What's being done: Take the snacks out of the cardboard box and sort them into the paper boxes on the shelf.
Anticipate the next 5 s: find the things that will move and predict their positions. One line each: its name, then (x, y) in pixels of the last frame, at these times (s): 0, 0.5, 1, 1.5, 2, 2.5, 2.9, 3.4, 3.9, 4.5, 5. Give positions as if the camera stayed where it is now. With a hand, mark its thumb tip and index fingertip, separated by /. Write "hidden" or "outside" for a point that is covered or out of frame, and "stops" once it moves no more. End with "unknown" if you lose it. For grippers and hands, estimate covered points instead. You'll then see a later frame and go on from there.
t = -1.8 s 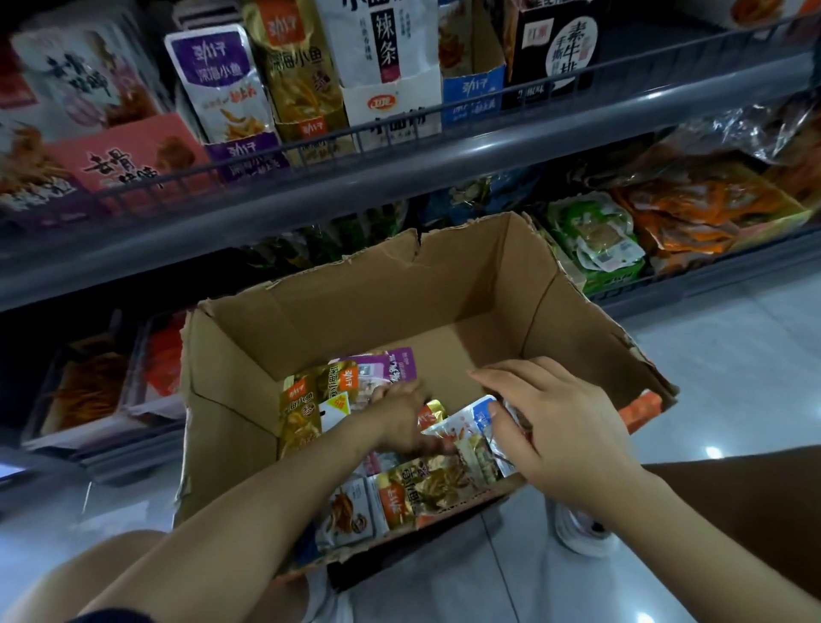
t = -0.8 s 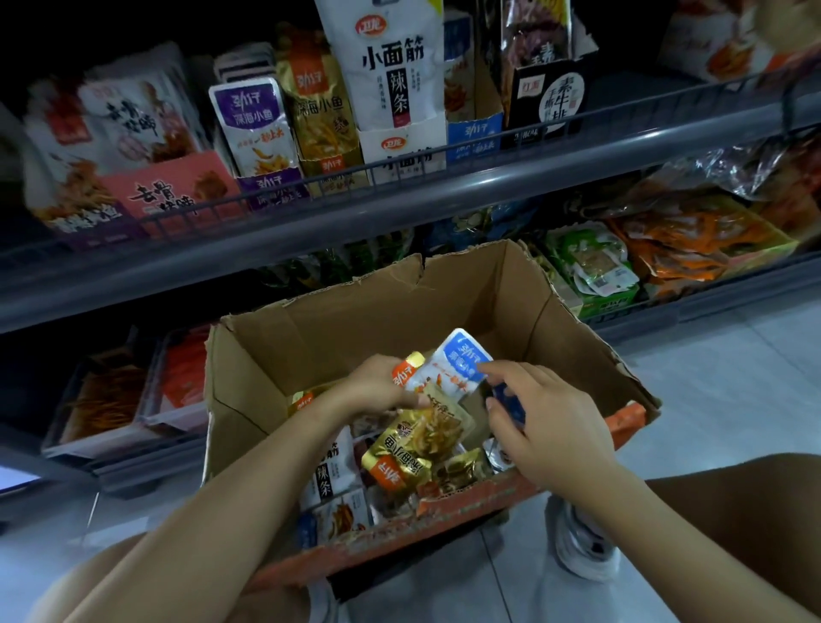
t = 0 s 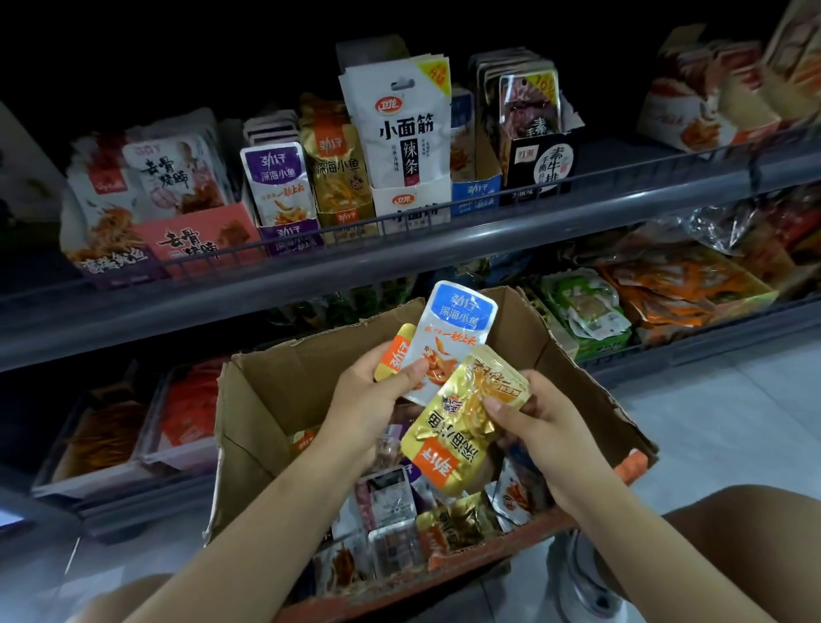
gold fish snack packet: (464, 417) (491, 390) (500, 394) (465, 427) (491, 356) (451, 372) (452, 401) (434, 371) (336, 239) (315, 157) (319, 165)
gold fish snack packet: (396, 356) (473, 330) (463, 326) (419, 359) (429, 381) (445, 380) (445, 408) (426, 375) (335, 244) (317, 164) (327, 173)
blue and white fish snack packet: (446, 339) (380, 341) (397, 359) (378, 364) (378, 373) (395, 371) (405, 370) (364, 338) (263, 271) (264, 273) (272, 277)
left hand: (426, 363)/(418, 347) (390, 361)/(377, 332) (412, 377)/(417, 346) (412, 362)/(409, 351) (408, 368)/(405, 357) (432, 375)/(422, 358) (442, 386)/(431, 368) (392, 351)/(388, 334) (294, 269)/(281, 260) (283, 266)/(269, 257) (287, 268)/(278, 258)
right hand: (485, 400)/(491, 394) (511, 382)/(510, 369) (501, 379)/(502, 356) (489, 389)/(478, 391) (512, 380)/(516, 371) (462, 407)/(479, 378) (440, 386)/(454, 355) (417, 354)/(440, 324) (317, 220)/(337, 193) (312, 148)/(327, 97) (320, 141)/(288, 83)

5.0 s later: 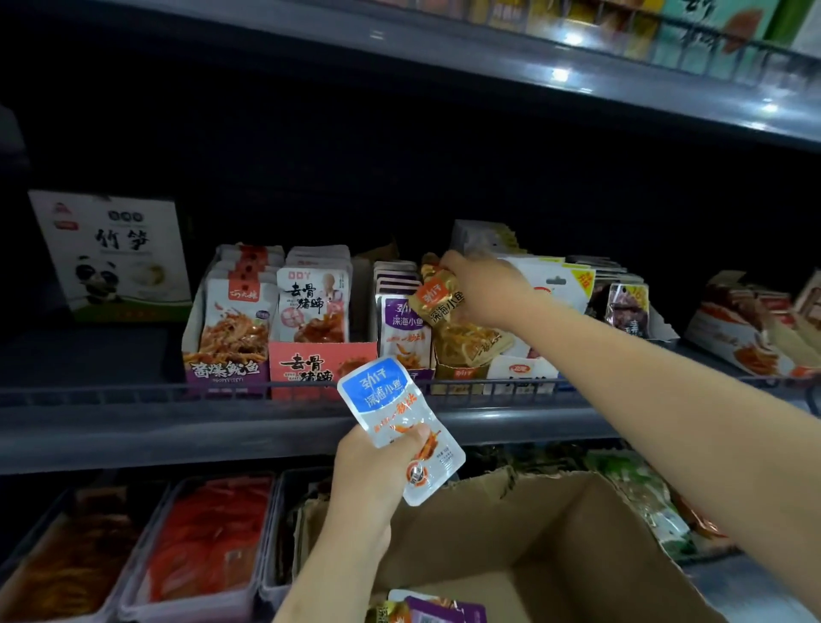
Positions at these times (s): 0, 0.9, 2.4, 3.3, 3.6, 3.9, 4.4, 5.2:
gold fish snack packet: (455, 324) (454, 326) (483, 343) stops
blue and white fish snack packet: (402, 429) (402, 430) (464, 451) (648, 301) (601, 295) (570, 312) (558, 325) (577, 331)
left hand: (425, 425)/(415, 411) (426, 427)/(413, 411) (485, 446)/(478, 437) (625, 280)/(619, 274) (592, 272)/(588, 262) (567, 297)/(551, 274) (551, 303)/(543, 290) (666, 280)/(641, 291)
right hand: (460, 303)/(443, 252) (446, 294)/(436, 275) (500, 466)/(485, 452) (613, 394)/(613, 351) (592, 401)/(606, 350) (572, 441)/(576, 373) (566, 453)/(568, 383) (610, 511)/(609, 420)

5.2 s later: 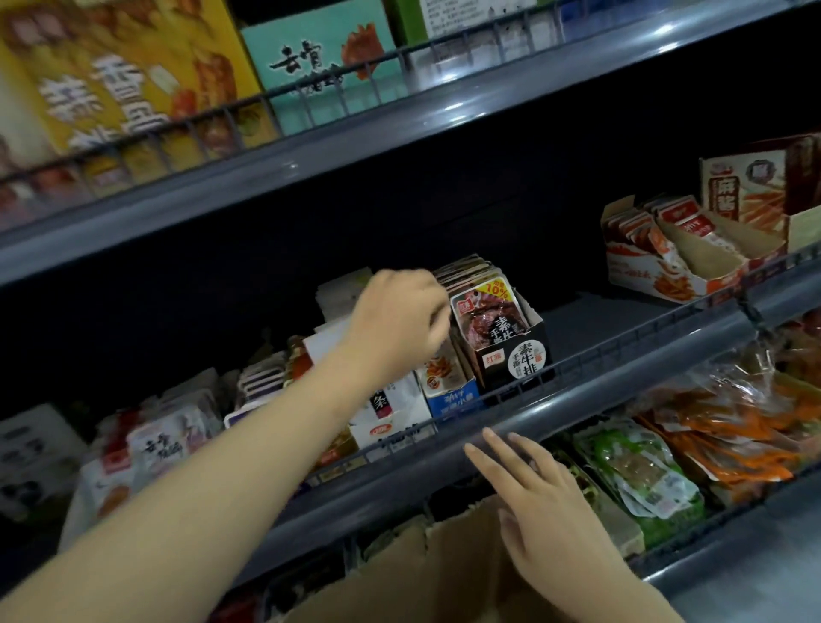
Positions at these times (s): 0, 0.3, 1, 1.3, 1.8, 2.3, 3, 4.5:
left hand: (444, 301)/(438, 316) (466, 494)/(470, 484) outside outside outside outside outside outside
right hand: (499, 556)/(470, 454) (548, 602)/(501, 525) outside/(574, 600) outside/(574, 602) outside/(585, 614) outside/(582, 614) outside/(509, 597) outside/(430, 570)

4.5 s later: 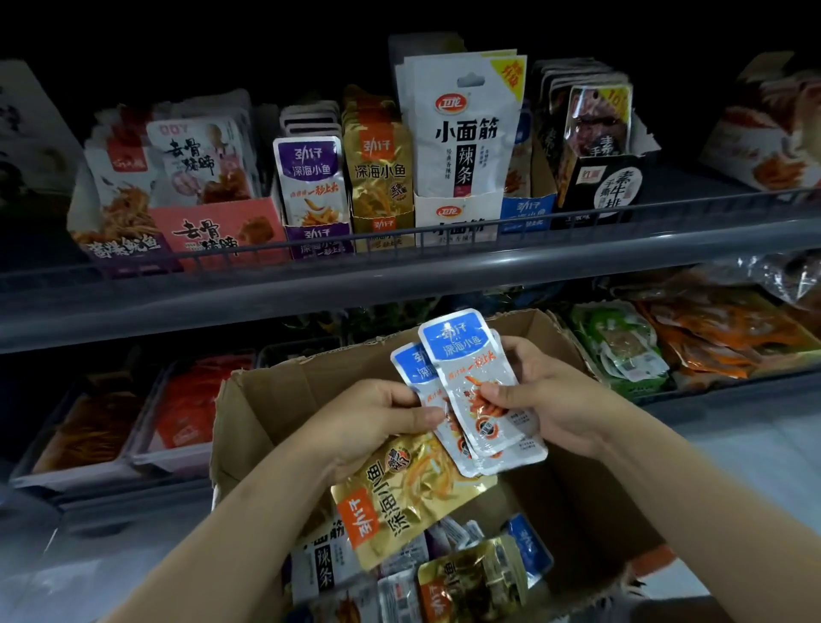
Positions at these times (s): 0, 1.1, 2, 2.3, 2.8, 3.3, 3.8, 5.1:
bunch of blue and white snack packets: (472, 390) (471, 387) (497, 385) (499, 380) (495, 367) (500, 377) (505, 373) (523, 376)
gold fish snack packet: (408, 492) (419, 432) (435, 429) (444, 423) (440, 403) (440, 412) (446, 421) (454, 396)
left hand: (444, 425)/(451, 422) (404, 361)/(417, 374) (473, 438)/(480, 407) (476, 457)/(487, 406) (481, 422)/(478, 368) (456, 382)/(465, 381) (466, 387)/(476, 389) (495, 400)/(497, 357)
right hand: (474, 393)/(471, 343) (467, 385)/(461, 372) (489, 346)/(521, 275) (496, 338)/(540, 286) (495, 335)/(509, 315) (493, 338)/(523, 296) (508, 329)/(549, 281) (515, 351)/(511, 313)

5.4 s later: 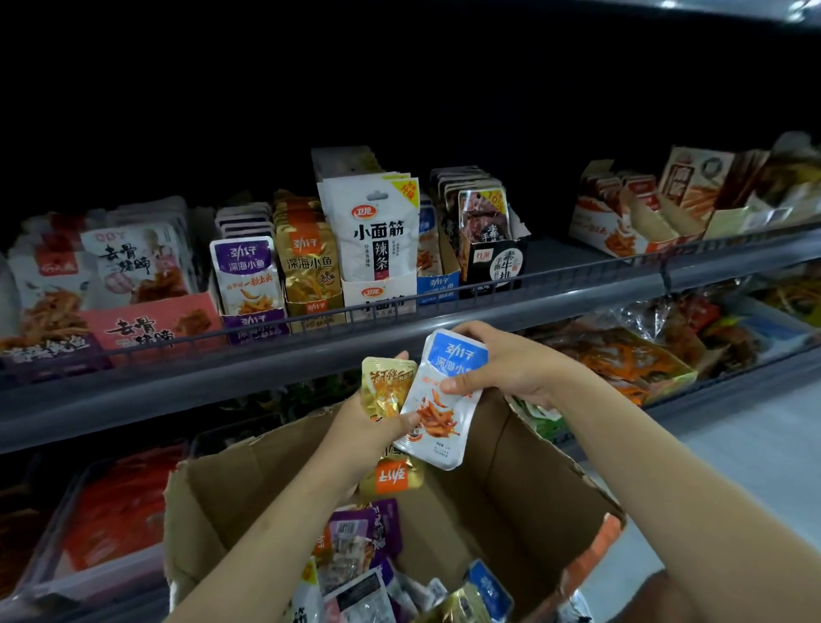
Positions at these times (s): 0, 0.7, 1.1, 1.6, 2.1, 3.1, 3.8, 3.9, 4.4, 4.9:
bunch of blue and white snack packets: (443, 398) (459, 228) (437, 225) (436, 245) stops
gold fish snack packet: (389, 425) (376, 400) (370, 401) (364, 408) (362, 410) (334, 393) (299, 325) (291, 315) (313, 250) (304, 258)
left hand: (420, 415)/(416, 391) (384, 372)/(392, 356) (378, 375)/(386, 359) (377, 379)/(383, 363) (373, 381)/(381, 366) (331, 362)/(338, 357) (268, 336)/(264, 328) (266, 331)/(260, 322) (298, 347)/(268, 298) (291, 356)/(258, 304)
right hand: (443, 391)/(441, 347) (461, 227)/(477, 172) (430, 225)/(435, 181) (431, 237)/(420, 193) (430, 233)/(420, 189) (368, 338)/(363, 344) (301, 282)/(306, 284) (295, 287)/(301, 291) (305, 204)/(310, 190) (290, 230)/(291, 214)

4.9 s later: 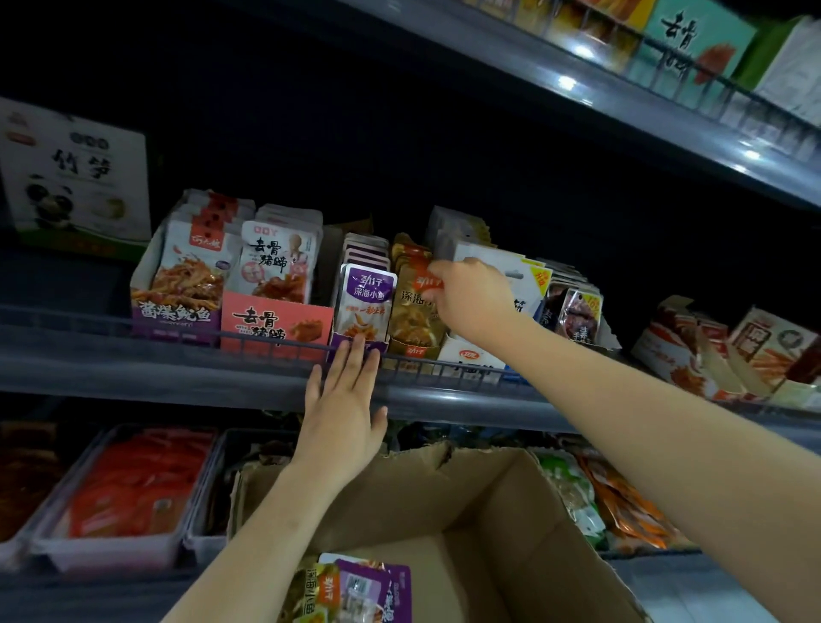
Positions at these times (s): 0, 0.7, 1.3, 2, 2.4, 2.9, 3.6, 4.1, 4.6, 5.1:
purple snack packets: (372, 592) (372, 592) (383, 603) (395, 617) (373, 610) (367, 615) outside (405, 621) (404, 509) (404, 495)
silver and pink snack packet: hidden hidden outside outside outside outside outside outside outside (536, 620)
left hand: (386, 394)/(371, 334) (390, 400)/(382, 342) (472, 558)/(482, 509) (439, 619)/(441, 586) outside/(407, 572) outside/(383, 569) outside outside (445, 571)/(437, 551) (455, 540)/(457, 540)
right hand: (428, 279)/(429, 264) (428, 349)/(437, 296) (563, 600)/(559, 527) outside outside/(564, 595) outside/(557, 594) outside/(554, 592) outside/(556, 583) (563, 611)/(544, 573) (503, 575)/(514, 558)

